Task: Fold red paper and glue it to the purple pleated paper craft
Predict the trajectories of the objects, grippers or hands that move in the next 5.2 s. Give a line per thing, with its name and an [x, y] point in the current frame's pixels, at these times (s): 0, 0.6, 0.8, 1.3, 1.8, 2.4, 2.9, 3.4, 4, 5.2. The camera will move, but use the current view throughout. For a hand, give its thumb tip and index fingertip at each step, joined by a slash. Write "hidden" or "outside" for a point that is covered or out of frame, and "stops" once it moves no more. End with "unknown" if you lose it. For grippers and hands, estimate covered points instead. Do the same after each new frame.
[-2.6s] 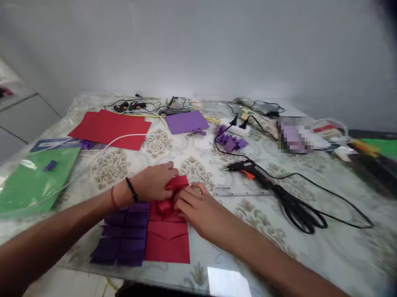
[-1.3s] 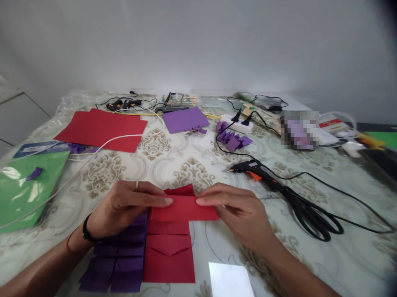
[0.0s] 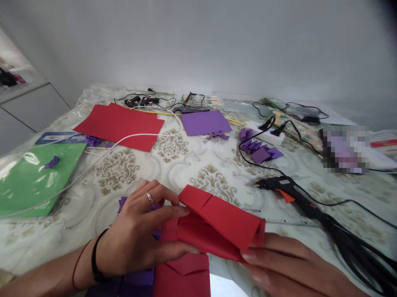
folded red paper: [214, 224] [209, 219] [203, 222] [200, 228] [201, 225] [207, 246] [201, 235] [201, 233] [200, 242] [201, 221]
left hand: [197, 248]/[189, 215] [196, 237]/[193, 219] [191, 225]/[190, 215] [190, 229]/[190, 228] [192, 223]/[195, 226] [198, 235]/[202, 237] [190, 222]/[197, 218] [187, 220]/[197, 221] [193, 229]/[201, 230] [189, 234]/[197, 237]

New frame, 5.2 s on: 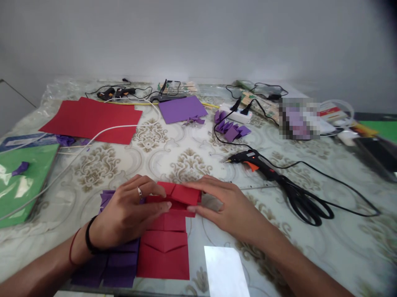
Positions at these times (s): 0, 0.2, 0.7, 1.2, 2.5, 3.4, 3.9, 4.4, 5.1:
folded red paper: [176, 198] [181, 203] [182, 199] [179, 182] [171, 189] [171, 214] [174, 214] [173, 210] [178, 206]
left hand: [165, 210]/[171, 211] [166, 206]/[160, 204] [151, 195]/[173, 197] [160, 203]/[166, 201] [154, 194]/[162, 190] [170, 208]/[175, 208] [153, 197]/[175, 195] [158, 190]/[169, 184] [169, 207]/[163, 218]
right hand: [191, 201]/[182, 186] [198, 189]/[186, 189] [206, 194]/[189, 197] [198, 198]/[197, 206] [190, 197]/[189, 185] [179, 208]/[172, 205] [188, 201]/[176, 202] [189, 197]/[184, 199] [191, 205]/[175, 186]

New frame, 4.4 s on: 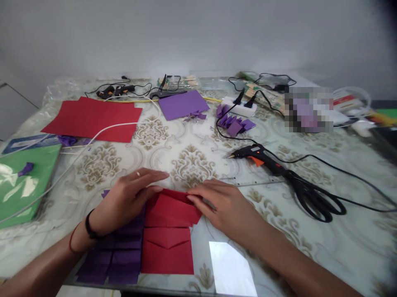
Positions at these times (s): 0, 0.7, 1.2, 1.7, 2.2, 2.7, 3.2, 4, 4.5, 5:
folded red paper: [174, 208] [179, 204] [185, 195] [190, 181] [186, 171] [186, 181] [182, 180] [182, 184] [182, 189] [181, 194]
left hand: [158, 188]/[170, 181] [170, 205]/[164, 216] [173, 198]/[178, 203] [160, 183]/[168, 191] [153, 172]/[150, 186] [163, 198]/[165, 205] [157, 194]/[166, 204] [178, 196]/[174, 197] [182, 206]/[175, 209] [174, 211]/[176, 209]
right hand: [190, 195]/[185, 197] [193, 202]/[176, 183] [192, 189]/[197, 191] [199, 174]/[201, 176] [209, 170]/[208, 166] [198, 171]/[200, 172] [201, 182]/[205, 183] [188, 184]/[195, 192] [186, 192]/[180, 179] [186, 193]/[184, 177]

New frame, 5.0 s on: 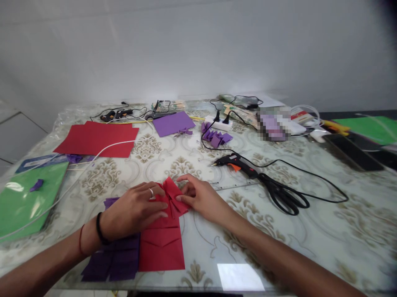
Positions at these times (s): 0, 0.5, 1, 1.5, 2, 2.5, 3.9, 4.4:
folded red paper: [172, 198] [170, 201] [170, 202] [163, 197] [162, 192] [172, 202] [171, 215] [175, 213]
left hand: [165, 210]/[168, 210] [164, 209]/[160, 216] [161, 210]/[165, 205] [157, 192]/[160, 194] [149, 189]/[151, 190] [158, 194]/[160, 193] [167, 204]/[170, 208] [163, 197]/[171, 200]
right hand: [177, 197]/[175, 184] [176, 202]/[178, 203] [177, 202]/[174, 200] [179, 202]/[164, 199] [176, 188]/[175, 189] [177, 191]/[177, 192] [173, 196]/[175, 210] [180, 187]/[174, 194]

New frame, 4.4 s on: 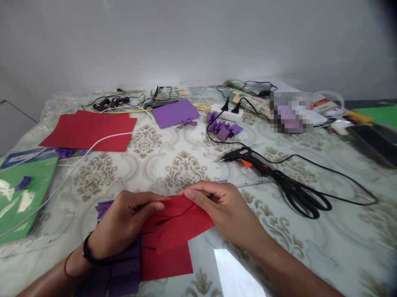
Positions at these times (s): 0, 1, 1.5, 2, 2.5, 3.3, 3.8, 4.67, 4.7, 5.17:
folded red paper: [179, 221] [174, 186] [171, 195] [169, 195] [171, 199] [169, 201] [173, 203] [173, 220] [172, 220] [174, 224]
left hand: [164, 201]/[174, 204] [159, 205]/[171, 200] [170, 234]/[190, 216] [156, 208]/[159, 186] [154, 206]/[154, 200] [159, 199]/[163, 204] [167, 202]/[169, 195] [165, 206]/[157, 226] [165, 206]/[158, 226] [169, 209]/[158, 231]
right hand: [185, 190]/[177, 198] [181, 192]/[186, 180] [189, 203]/[182, 208] [184, 204]/[164, 202] [189, 195]/[182, 195] [184, 194]/[184, 203] [183, 190]/[180, 193] [178, 197]/[179, 211] [176, 198]/[176, 209] [174, 203]/[170, 211]

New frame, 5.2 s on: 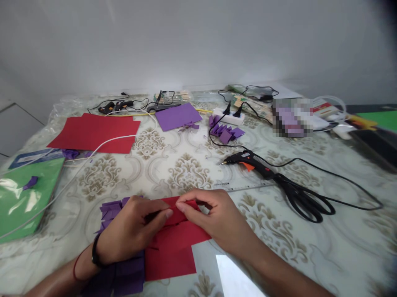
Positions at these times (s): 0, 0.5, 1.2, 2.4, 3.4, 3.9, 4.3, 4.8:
folded red paper: [177, 224] [179, 215] [173, 209] [173, 195] [169, 203] [164, 194] [165, 194] [165, 198]
left hand: [173, 209]/[162, 231] [168, 202]/[165, 217] [174, 211]/[162, 202] [159, 191]/[161, 189] [162, 199]/[159, 202] [153, 174]/[152, 177] [154, 172]/[153, 175] [162, 186]/[170, 181]
right hand: [178, 204]/[174, 211] [184, 190]/[200, 211] [174, 210]/[170, 207] [179, 193]/[183, 207] [172, 207]/[169, 207] [178, 214]/[177, 220] [182, 217]/[177, 221] [174, 204]/[172, 207]

